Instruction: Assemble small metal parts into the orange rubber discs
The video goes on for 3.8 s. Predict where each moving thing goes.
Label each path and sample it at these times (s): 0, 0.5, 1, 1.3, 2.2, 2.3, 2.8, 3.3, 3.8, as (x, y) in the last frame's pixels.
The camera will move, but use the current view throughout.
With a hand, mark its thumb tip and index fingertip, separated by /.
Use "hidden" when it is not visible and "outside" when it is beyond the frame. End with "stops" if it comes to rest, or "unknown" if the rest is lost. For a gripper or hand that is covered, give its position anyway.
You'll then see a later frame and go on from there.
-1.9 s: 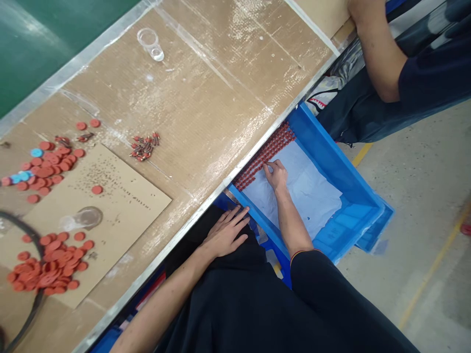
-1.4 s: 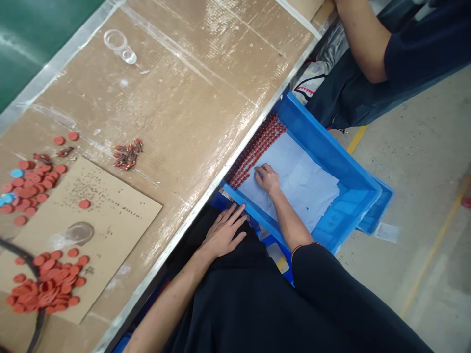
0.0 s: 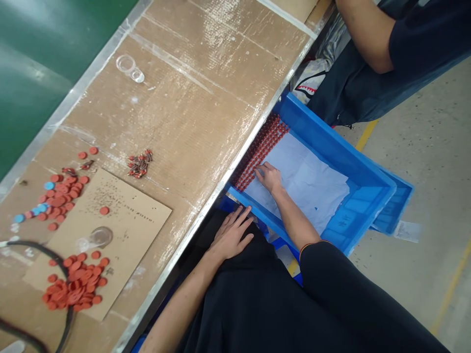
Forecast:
left hand: (250, 234)/(253, 219) (250, 234)/(253, 219) (250, 234)/(253, 220) (250, 234)/(253, 219) (250, 234)/(254, 219) (250, 234)/(253, 219) (250, 234)/(254, 219) (232, 219)/(241, 217) (229, 217)/(239, 214)
right hand: (255, 168)/(255, 168) (256, 169)/(255, 169) (256, 169)/(254, 168) (257, 169)/(255, 168) (257, 169)/(256, 169) (257, 169)/(256, 168) (267, 170)/(264, 168) (269, 164)/(265, 161) (268, 167)/(265, 164)

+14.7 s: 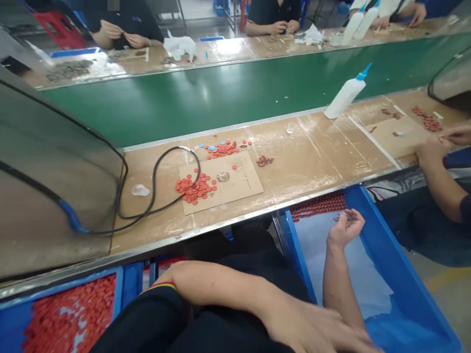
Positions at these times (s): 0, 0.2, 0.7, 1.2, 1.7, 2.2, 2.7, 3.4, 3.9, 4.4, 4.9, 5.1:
handful of small metal parts: (346, 217) (344, 196) hidden hidden hidden hidden hidden hidden hidden hidden hidden hidden
left hand: outside (268, 299)/(280, 267) (155, 200)/(160, 196) (201, 187)/(190, 174) (185, 189)/(190, 180) (191, 170)/(199, 167) (194, 169)/(198, 171) (196, 169)/(199, 171) (191, 167)/(198, 169) stops
right hand: (341, 211)/(351, 210) (335, 191)/(343, 188) (269, 160)/(269, 153) (267, 163)/(271, 151) (268, 164)/(270, 154) (263, 145)/(266, 143) (263, 150)/(262, 152) (261, 159)/(258, 156) (262, 157)/(256, 154) (262, 159)/(259, 158) (240, 168)/(238, 173) (239, 163)/(241, 170)

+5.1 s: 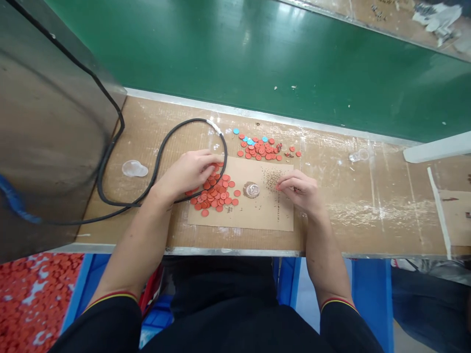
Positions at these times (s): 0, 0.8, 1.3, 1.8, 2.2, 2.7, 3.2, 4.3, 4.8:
orange rubber disc: (278, 187) (285, 191) (281, 167) hidden hidden hidden hidden hidden hidden
small copper-colored metal part: hidden hidden hidden hidden (299, 185) (298, 174) (264, 184) (302, 176) (307, 177)
left hand: (212, 165)/(222, 166) (213, 165)/(223, 167) (211, 164)/(223, 165) (206, 150)/(218, 154) (208, 146)/(208, 143) (220, 159)/(219, 149) (217, 153)/(219, 145) (212, 162)/(211, 167) (213, 162)/(213, 163)
right hand: (280, 183)/(277, 193) (284, 187)/(287, 197) (281, 165)/(275, 167) (336, 165)/(333, 164) (301, 180)/(301, 182) (297, 172)/(302, 171) (266, 185)/(262, 182) (303, 177)/(305, 178) (352, 159)/(379, 154)

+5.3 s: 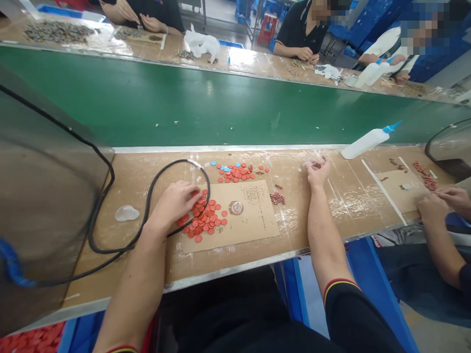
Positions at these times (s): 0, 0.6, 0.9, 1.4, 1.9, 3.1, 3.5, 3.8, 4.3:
clear plastic cup with spout: (311, 166) (265, 192) (253, 200) (247, 204) stops
right hand: (306, 159)/(314, 152) (260, 199)/(268, 178) (252, 207)/(254, 190) (249, 208)/(246, 199) stops

